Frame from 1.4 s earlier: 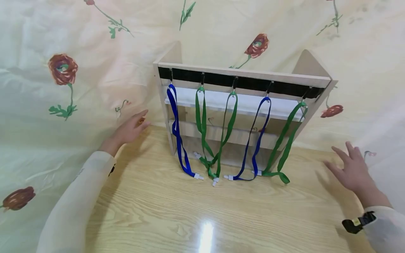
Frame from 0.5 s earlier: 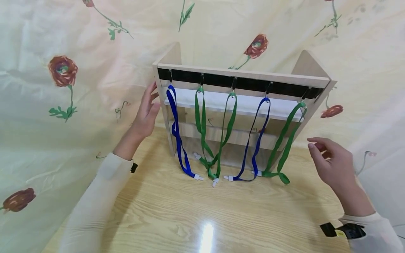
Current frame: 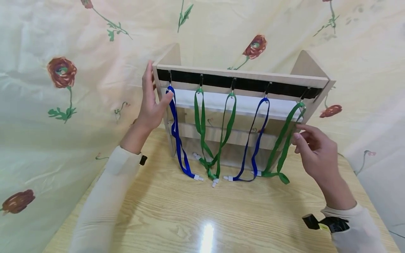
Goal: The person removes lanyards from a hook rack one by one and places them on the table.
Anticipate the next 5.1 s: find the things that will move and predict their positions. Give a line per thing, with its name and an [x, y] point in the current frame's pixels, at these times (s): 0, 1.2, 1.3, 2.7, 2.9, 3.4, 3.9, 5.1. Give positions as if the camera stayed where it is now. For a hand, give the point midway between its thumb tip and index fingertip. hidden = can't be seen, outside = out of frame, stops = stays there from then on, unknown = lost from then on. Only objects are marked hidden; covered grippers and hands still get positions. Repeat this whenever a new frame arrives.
green lanyard: [283, 143] [278, 138] [278, 138] [285, 142] [291, 142] [309, 142] [326, 138] [339, 135]
left hand: [167, 75] [186, 70] [186, 70] [185, 70] [184, 69] stops
right hand: [303, 131] [290, 121] [288, 123] [297, 129] [303, 128] [330, 121] [350, 115] [364, 121]

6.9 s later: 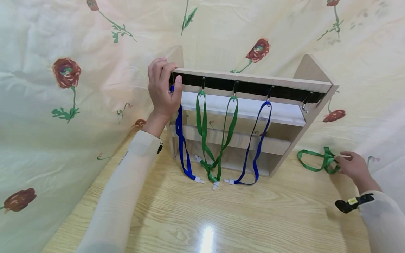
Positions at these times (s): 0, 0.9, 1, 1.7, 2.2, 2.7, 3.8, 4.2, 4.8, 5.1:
blue lanyard: [254, 144] [254, 144] [254, 144] [254, 144] [254, 144] [254, 144] [253, 143] [246, 139] [247, 138] [252, 138]

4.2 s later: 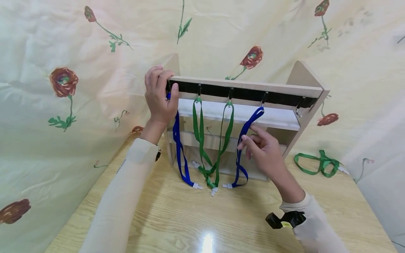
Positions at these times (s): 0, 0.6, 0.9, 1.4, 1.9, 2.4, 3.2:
blue lanyard: [242, 143] [243, 142] [248, 143] [262, 140] [290, 136] [327, 140] [352, 148]
right hand: [252, 130] [248, 145] [253, 142] [273, 137] [310, 131] [349, 132] [374, 135]

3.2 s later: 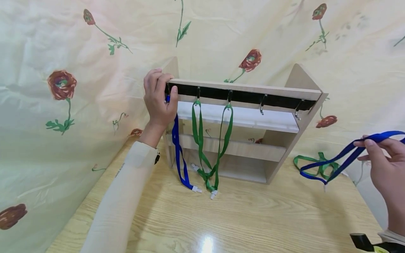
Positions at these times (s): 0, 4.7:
blue lanyard: [351, 150] [346, 199]

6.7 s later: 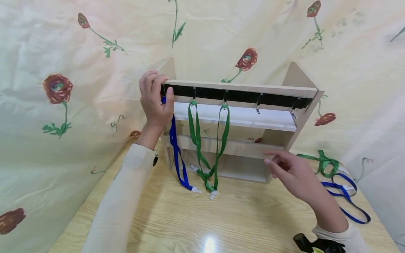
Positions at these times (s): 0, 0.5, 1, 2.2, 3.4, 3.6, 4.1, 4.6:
green lanyard: [220, 149] [220, 149] [220, 149] [218, 149] [240, 147] [241, 152] [256, 154] [293, 151]
right hand: [271, 159] [251, 156] [238, 150] [221, 155] [246, 152] [250, 153] [270, 153] [313, 148]

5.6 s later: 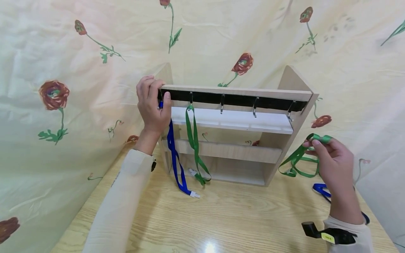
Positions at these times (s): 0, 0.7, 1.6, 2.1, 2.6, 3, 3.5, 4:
green lanyard: [302, 151] [300, 155] [294, 161] [291, 168] [285, 171] [280, 176] [286, 173] [288, 172]
right hand: [318, 141] [313, 138] [303, 148] [300, 160] [290, 159] [283, 171] [290, 170] [293, 163]

